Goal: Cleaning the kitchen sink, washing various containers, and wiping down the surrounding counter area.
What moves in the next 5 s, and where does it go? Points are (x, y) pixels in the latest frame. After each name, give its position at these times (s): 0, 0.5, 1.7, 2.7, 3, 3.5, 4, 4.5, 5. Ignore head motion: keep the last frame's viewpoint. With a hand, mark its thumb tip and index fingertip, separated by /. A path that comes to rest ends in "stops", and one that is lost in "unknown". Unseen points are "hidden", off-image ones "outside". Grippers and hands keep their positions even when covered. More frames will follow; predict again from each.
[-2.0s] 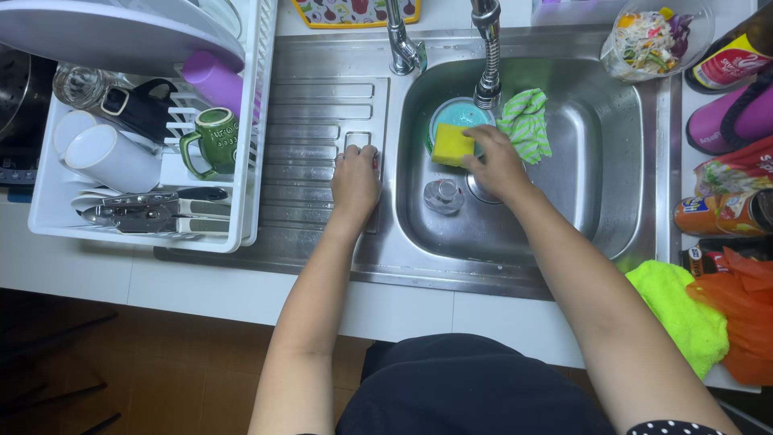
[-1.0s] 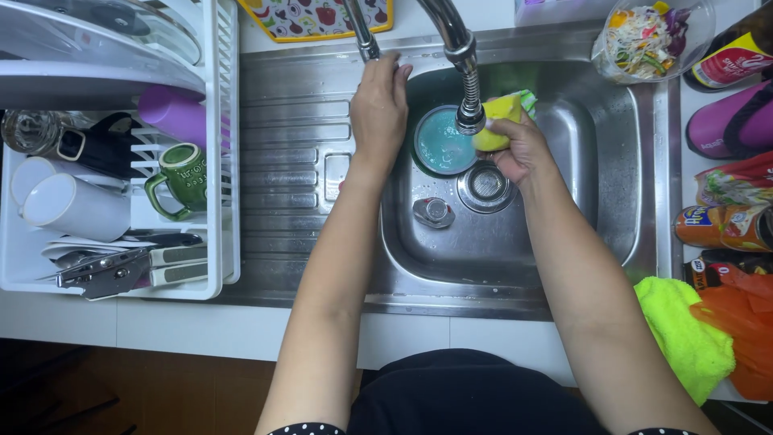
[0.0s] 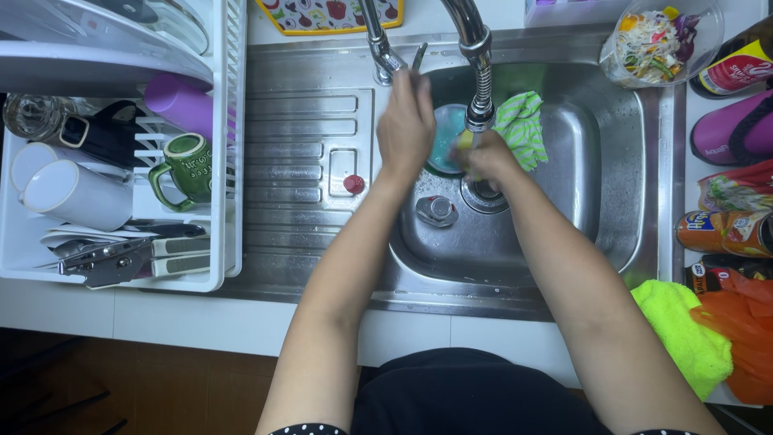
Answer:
yellow sponge: (463, 145) (461, 156) hidden (541, 130) stops
round Axion dish soap tub: (449, 138) (449, 138) (449, 138) (463, 149) (490, 145) (565, 144) (604, 129) (631, 111) (635, 106)
small clear plastic bottle: (437, 210) (437, 210) (437, 210) (446, 220) (451, 217) (500, 193) (523, 165) (535, 157) (532, 156)
left hand: (425, 84)/(416, 78) (424, 58)/(420, 53) (417, 66)/(416, 65) (445, 247)/(453, 206) (459, 243)/(456, 205) (515, 223)/(510, 179) (541, 199)/(537, 150) (553, 191)/(551, 143) (551, 189)/(547, 137)
right hand: (451, 153)/(454, 148) (443, 135)/(452, 134) (457, 104)/(471, 99) (484, 165)/(484, 154) (516, 163)/(513, 146) (596, 167)/(591, 152) (634, 157)/(632, 132) (664, 137)/(661, 109) (667, 134)/(672, 92)

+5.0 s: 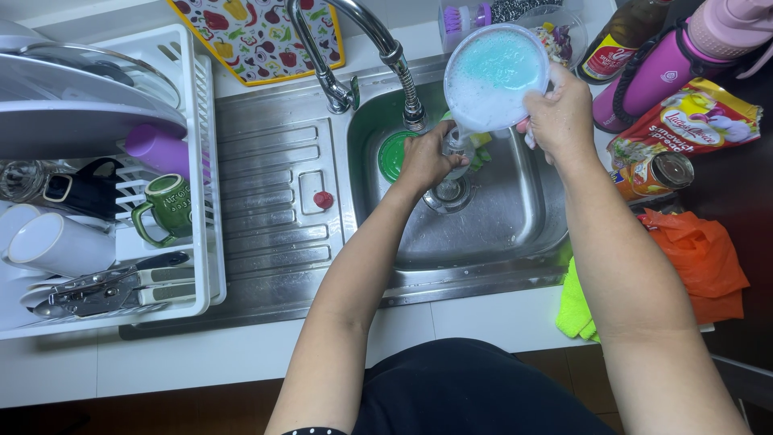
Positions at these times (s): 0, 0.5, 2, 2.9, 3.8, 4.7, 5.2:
round Axion dish soap tub: (496, 77) (497, 73) (419, 153) (389, 144) (388, 145) (380, 139) (380, 139)
small clear plastic bottle: (458, 147) (457, 149) (426, 231) (402, 224) stops
chrome faucet lever: (355, 92) (355, 92) (355, 92) (351, 67) stops
left hand: (469, 165)/(456, 124) (468, 167)/(456, 126) (427, 248)/(433, 216) (346, 64)/(343, 70) (342, 70)/(342, 70) stops
right hand: (527, 95)/(523, 65) (527, 88)/(524, 59) (441, 164)/(440, 154) (406, 143)/(404, 143) (407, 150)/(407, 143) (394, 176)/(378, 138) (397, 176)/(377, 139)

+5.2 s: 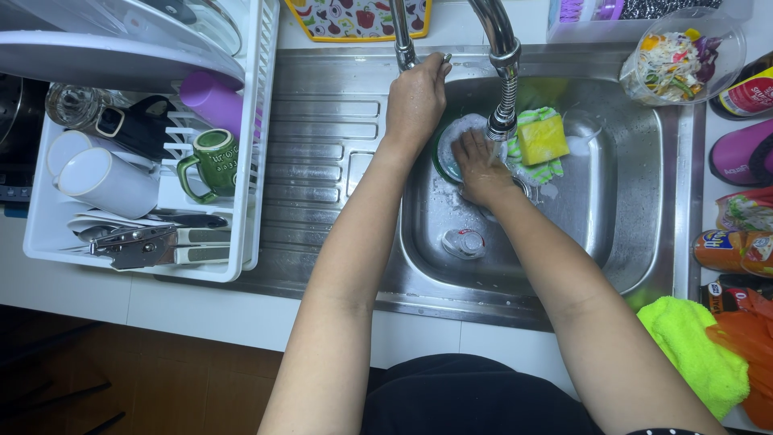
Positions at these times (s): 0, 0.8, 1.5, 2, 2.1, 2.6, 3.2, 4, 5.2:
round Axion dish soap tub: (464, 146) (464, 146) (464, 146) (481, 160) (492, 162) (578, 144) (639, 162) (646, 152) (644, 152)
small clear plastic bottle: (464, 243) (464, 243) (464, 243) (475, 239) (477, 231) (511, 206) (542, 200) stops
chrome faucet lever: (447, 58) (430, 62) (437, 74) stops
left hand: (446, 66)/(444, 66) (434, 69)/(431, 62) (444, 254)/(472, 223) (471, 259)/(483, 229) (477, 253)/(484, 222) (506, 229)/(509, 191) (541, 222)/(549, 184) stops
right hand: (466, 186)/(454, 141) (469, 175)/(475, 166) (486, 156)/(497, 142) (502, 172)/(499, 165) (514, 173)/(511, 165) (600, 159)/(596, 149) (656, 170)/(651, 155) (667, 164)/(667, 140) (684, 176)/(739, 132)

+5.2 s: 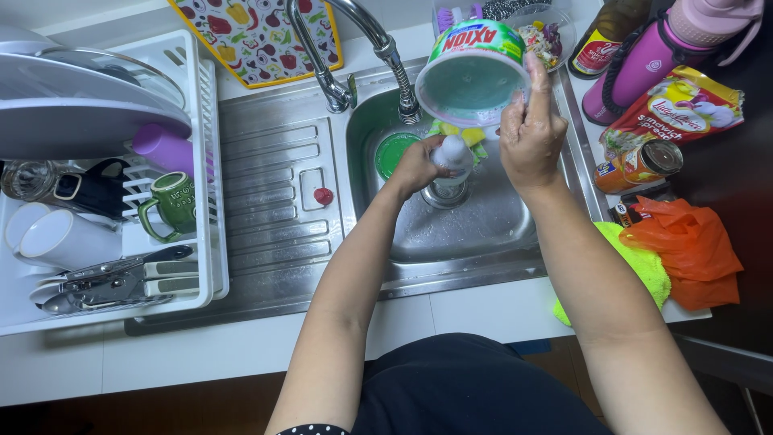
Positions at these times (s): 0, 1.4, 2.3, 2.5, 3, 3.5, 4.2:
round Axion dish soap tub: (473, 76) (412, 8) (410, 28) stops
small clear plastic bottle: (452, 160) (417, 182) (410, 181) (414, 179) (403, 175) (415, 167) (423, 183)
red bottle cap: (324, 196) (324, 196) (324, 196) (344, 191) (399, 176) (397, 154) (416, 175)
left hand: (454, 177)/(455, 144) (418, 200)/(423, 174) (371, 163)/(382, 148) (335, 168)/(337, 152) (393, 172)/(392, 150) (405, 174)/(411, 166) (407, 170)/(412, 158)
right hand: (524, 98)/(538, 53) (425, 27)/(430, 21) (427, 152)/(432, 147) (440, 190)/(415, 168) (407, 201)/(401, 175) (421, 192)/(418, 157) (430, 205)/(424, 178)

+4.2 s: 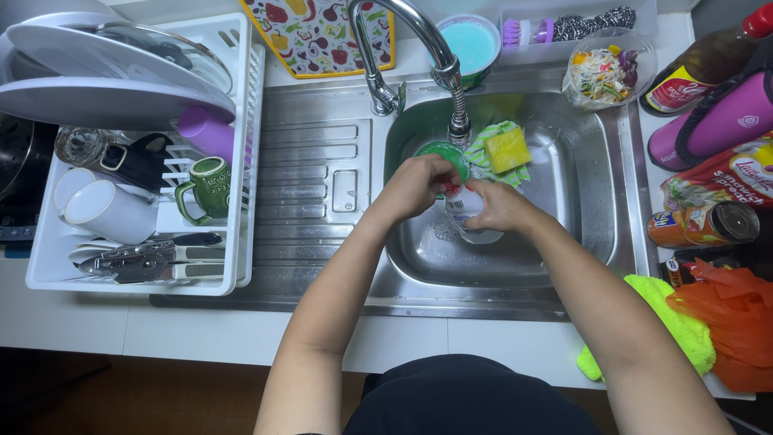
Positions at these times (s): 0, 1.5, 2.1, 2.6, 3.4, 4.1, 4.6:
small clear plastic bottle: (463, 207) (447, 157) (446, 156) (449, 155) (491, 136) (439, 136) (430, 106)
red bottle cap: (451, 188) (456, 138) (456, 137) (463, 136) (502, 108) (442, 108) (432, 77)
left hand: (447, 190)/(453, 178) (399, 74)/(397, 71) (414, 73)/(414, 69) (417, 66)/(414, 65) (468, 150)/(477, 155) (448, 140)/(441, 139) (441, 116)/(420, 83)
right hand: (465, 226)/(461, 197) (434, 160)/(448, 134) (431, 156)/(450, 136) (434, 147)/(449, 132) (464, 146)/(488, 118) (460, 158)/(466, 154) (453, 152)/(453, 137)

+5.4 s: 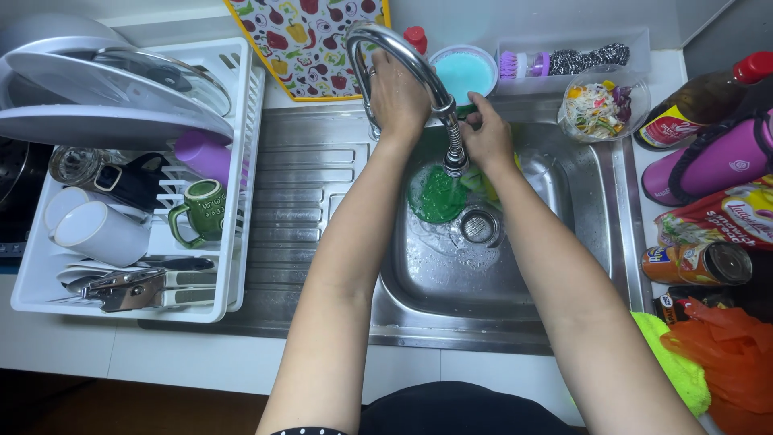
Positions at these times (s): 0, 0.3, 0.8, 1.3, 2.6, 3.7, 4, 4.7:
yellow sponge: (516, 164) (516, 164) (498, 176) (524, 163) (462, 199) (471, 66) stops
red bottle cap: (415, 37) (409, 40) (405, 21) (417, 21) stops
round green lid: (437, 195) (437, 195) (437, 195) (437, 195) (437, 195) (446, 186) (449, 178) (448, 145)
green and white striped cloth: (476, 181) (476, 181) (476, 181) (476, 181) (476, 181) (485, 190) (477, 179) (530, 178)
left hand: (431, 71)/(398, 50) (429, 63)/(400, 40) (426, 68)/(393, 31) (470, 188)/(473, 178) (448, 185)/(453, 181) (446, 197)/(444, 182) (446, 207)/(443, 185) (441, 163)/(440, 148)
right hand: (460, 124)/(473, 92) (478, 139)/(479, 134) (489, 195)/(489, 173) (514, 167)/(527, 150) (470, 178)/(462, 169) (487, 189)/(497, 164) (482, 186)/(478, 171) (485, 143)/(498, 131)

